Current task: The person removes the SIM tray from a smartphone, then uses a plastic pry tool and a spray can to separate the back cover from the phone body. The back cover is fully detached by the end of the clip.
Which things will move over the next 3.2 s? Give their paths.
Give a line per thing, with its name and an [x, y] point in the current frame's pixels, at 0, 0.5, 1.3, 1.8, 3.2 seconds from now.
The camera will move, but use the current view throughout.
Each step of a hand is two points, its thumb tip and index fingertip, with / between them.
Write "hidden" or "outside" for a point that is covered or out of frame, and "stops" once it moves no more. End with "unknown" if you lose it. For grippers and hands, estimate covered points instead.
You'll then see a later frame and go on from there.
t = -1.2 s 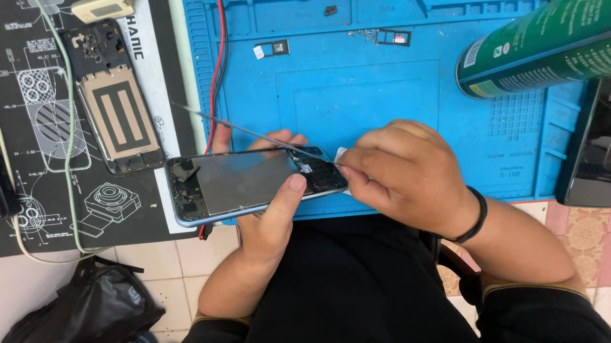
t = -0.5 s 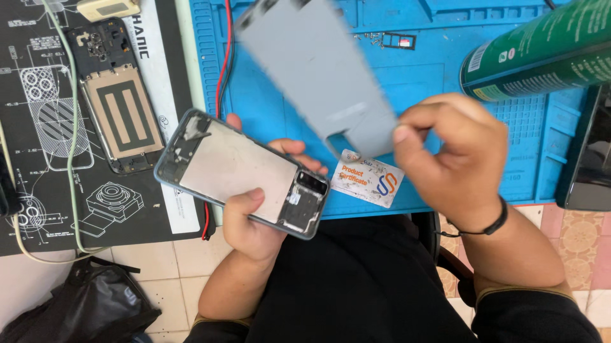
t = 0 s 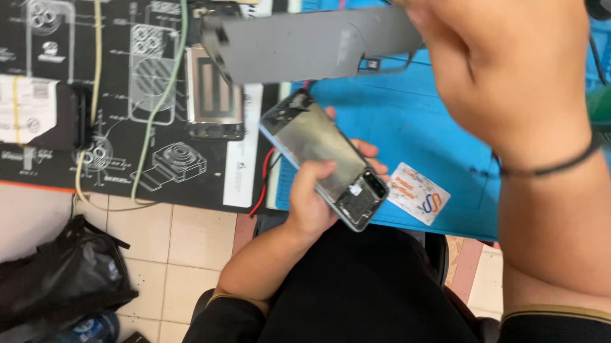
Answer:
blue smartphone body with exposed internals: [325, 159] [370, 157] [375, 166] [337, 165] [310, 159]
gray phone back cover: [310, 43] [281, 73] [290, 90] [272, 83] [272, 83]
left hand: [327, 162]/[334, 108] [386, 168]/[402, 154] [391, 191]/[402, 168] [348, 182]/[356, 113] [321, 176]/[313, 110]
right hand: [436, 31]/[430, 35] outside/[262, 10] [270, 16]/[270, 8] [402, 116]/[409, 101] unknown

